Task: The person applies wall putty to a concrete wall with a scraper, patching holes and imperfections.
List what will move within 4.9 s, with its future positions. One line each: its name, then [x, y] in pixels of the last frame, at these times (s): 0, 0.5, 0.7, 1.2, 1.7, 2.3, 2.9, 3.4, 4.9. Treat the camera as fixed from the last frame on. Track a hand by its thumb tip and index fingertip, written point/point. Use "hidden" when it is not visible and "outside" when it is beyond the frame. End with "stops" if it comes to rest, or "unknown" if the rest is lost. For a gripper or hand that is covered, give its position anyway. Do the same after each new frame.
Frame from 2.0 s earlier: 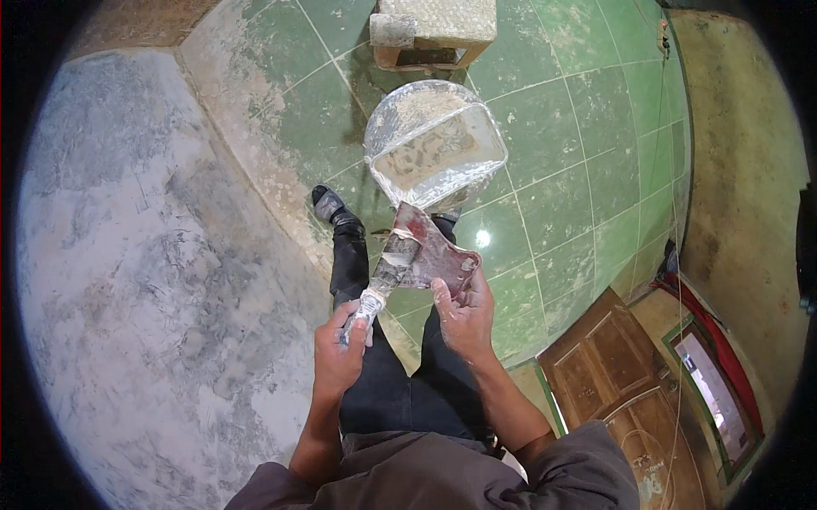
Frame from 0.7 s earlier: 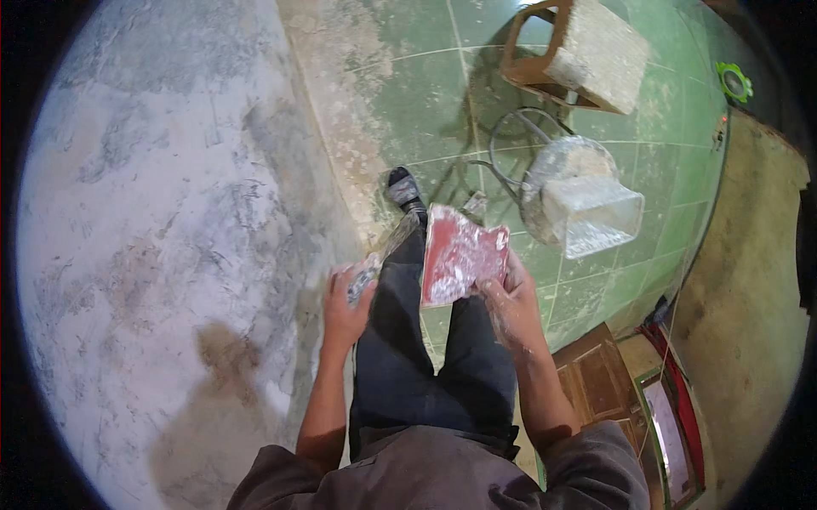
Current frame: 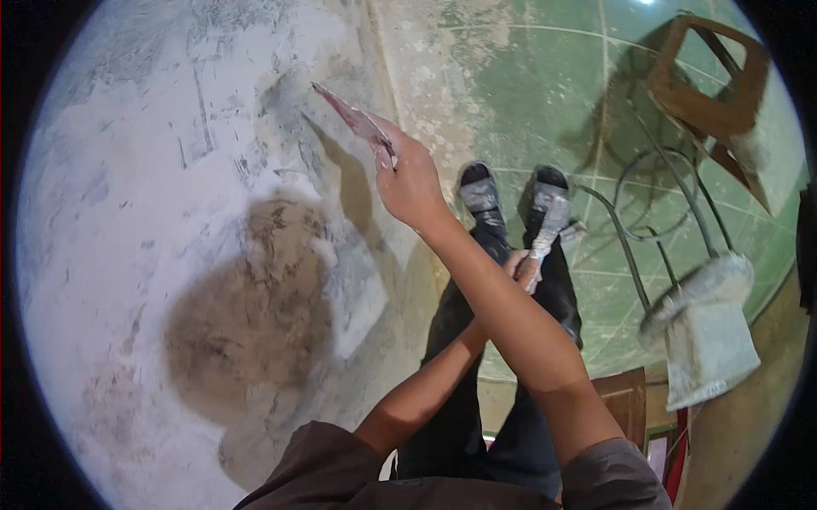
red plastic putty scraper: [355, 119] [301, 81] [298, 100] [294, 102] [300, 111] [320, 124] [307, 120] [300, 102] [575, 108]
metal putty knife: [544, 240] [548, 207] [540, 201] [541, 199] [541, 200] [544, 201] [541, 199] [537, 195] [478, 213]
left hand: [543, 265]/[543, 263] [540, 225]/[547, 225] [536, 221]/[544, 221] [535, 218]/[544, 217] [533, 216]/[542, 215] [538, 217]/[545, 216] [534, 216]/[541, 216] [531, 212]/[538, 210] [464, 236]/[473, 229]
right hand: [383, 148]/[373, 111] [334, 114]/[315, 75] [326, 131]/[308, 90] [324, 137]/[306, 93] [328, 143]/[309, 103] [349, 159]/[334, 120] [337, 158]/[318, 114] [328, 137]/[309, 93] [586, 143]/[598, 117]

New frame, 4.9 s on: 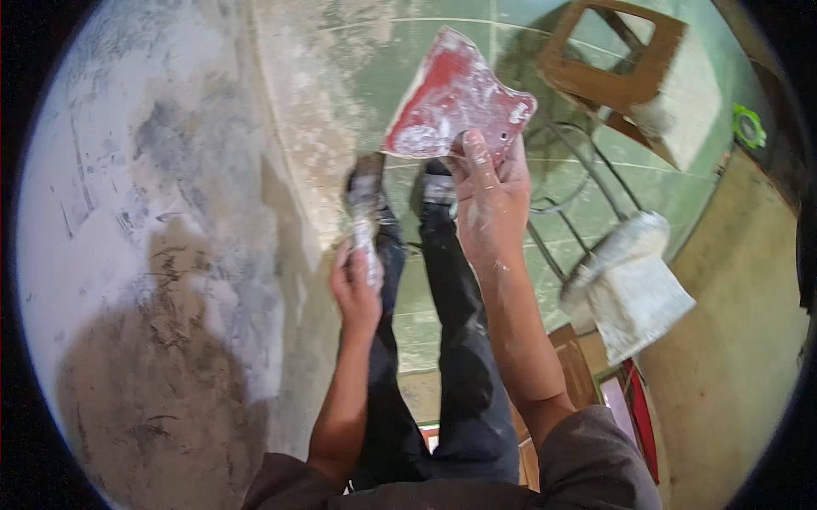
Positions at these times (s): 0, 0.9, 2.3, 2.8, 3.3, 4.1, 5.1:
red plastic putty scraper: [456, 102] [542, 247] [251, 133] [195, 112] [196, 118] [198, 108] [210, 102]
metal putty knife: [365, 223] [438, 306] [416, 206] [437, 217] stops
left hand: [355, 250]/[364, 240] [414, 355]/[406, 327] [415, 249]/[406, 239] [440, 229]/[430, 219] stops
right hand: [470, 137]/[482, 107] [551, 278]/[556, 240] [271, 162]/[267, 136] [220, 145]/[210, 102] [215, 160]/[206, 112] [218, 152]/[211, 103] [230, 138]/[220, 96]

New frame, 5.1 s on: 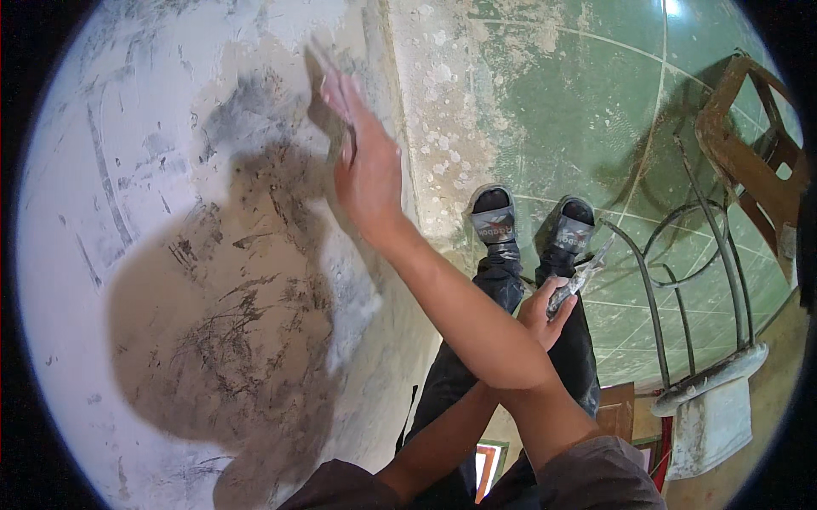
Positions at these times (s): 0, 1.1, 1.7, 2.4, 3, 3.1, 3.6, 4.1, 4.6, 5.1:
red plastic putty scraper: [332, 84] [281, 137] [256, 160] [258, 205] [664, 332] [689, 349] [685, 403] [638, 424] [655, 427] [669, 439]
metal putty knife: [577, 279] [569, 288] [569, 291] [566, 292] [498, 362] [513, 396] [566, 429] [572, 417] [533, 433] [555, 453]
left hand: [574, 297]/[565, 281] [569, 300]/[562, 287] [567, 304]/[561, 292] [566, 305]/[560, 291] [473, 383]/[488, 382] [480, 421]/[495, 418] [526, 459]/[536, 440] [529, 455]/[537, 433] [508, 464]/[499, 443] [524, 478]/[521, 472]
right hand: [355, 136]/[347, 79] [330, 210]/[302, 160] [306, 231]/[273, 155] [306, 272]/[269, 230] [669, 366]/[677, 335] [684, 385]/[698, 353] [672, 435]/[697, 399] [638, 444]/[655, 419] [653, 449]/[673, 419] [648, 458]/[659, 433]

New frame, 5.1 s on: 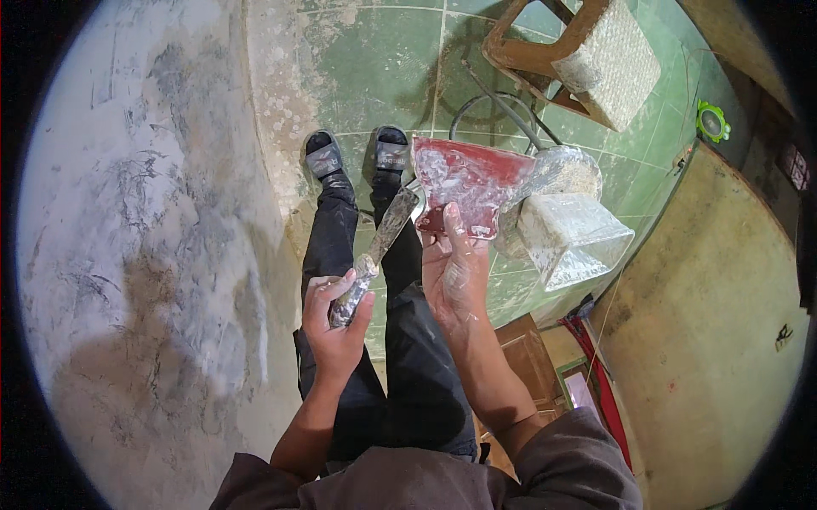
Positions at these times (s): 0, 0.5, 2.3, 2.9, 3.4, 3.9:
red plastic putty scraper: [465, 186] [456, 198] [452, 192] [438, 203] [414, 230] [438, 237]
metal putty knife: [377, 252] [369, 245] [376, 236] [346, 222] [356, 233] [336, 244]
left hand: [367, 297]/[351, 277] [367, 286]/[350, 266] [367, 279]/[348, 262] [339, 264]/[315, 245] [330, 266]/[317, 240] [306, 272]/[305, 250]
right hand: [452, 205]/[456, 192] [426, 220]/[451, 200] [439, 219]/[436, 207] [442, 228]/[451, 205] [441, 239]/[436, 208] [465, 247]/[456, 212]

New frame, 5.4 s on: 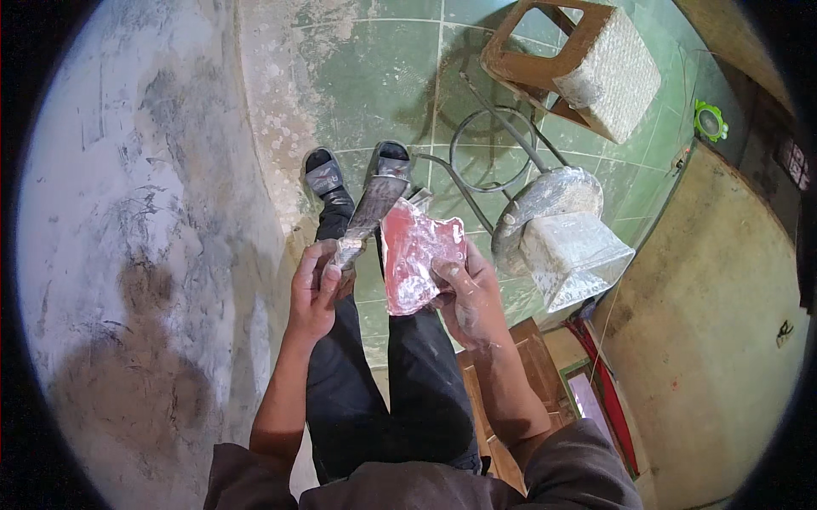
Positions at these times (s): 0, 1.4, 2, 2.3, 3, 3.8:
red plastic putty scraper: [419, 255] [454, 271] [457, 260] [451, 250] [255, 187] [171, 178]
metal putty knife: [360, 227] [374, 266] [369, 255] [378, 268] [389, 228] [378, 204]
left hand: [332, 264]/[337, 246] [352, 289]/[342, 269] [341, 289]/[331, 277] [355, 290]/[352, 280] [385, 271]/[373, 254] [377, 228]/[369, 222]
right hand: [439, 262]/[438, 233] [474, 279]/[472, 254] [466, 276]/[482, 257] [461, 265]/[481, 243] [273, 203]/[272, 191] [199, 204]/[182, 171]

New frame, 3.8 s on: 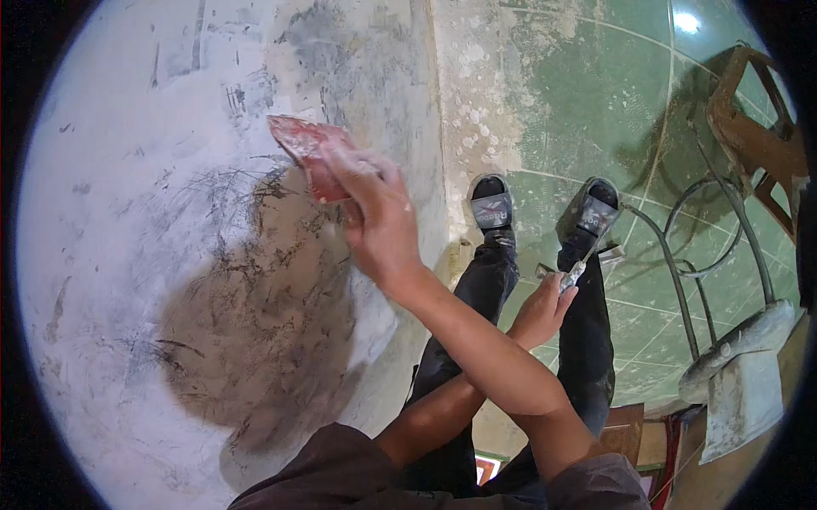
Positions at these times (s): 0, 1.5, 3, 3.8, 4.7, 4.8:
red plastic putty scraper: [317, 153] [272, 175] [271, 126] [504, 276] outside hidden
metal putty knife: [582, 261] [578, 262] [585, 246] hidden outside hidden
left hand: [573, 292]/[564, 278] [574, 285]/[564, 273] [576, 272]/[566, 262] [506, 306]/[512, 288] outside outside
right hand: [356, 200]/[337, 148] [310, 227]/[297, 167] [316, 181]/[296, 129] [522, 335]/[530, 304] outside unknown

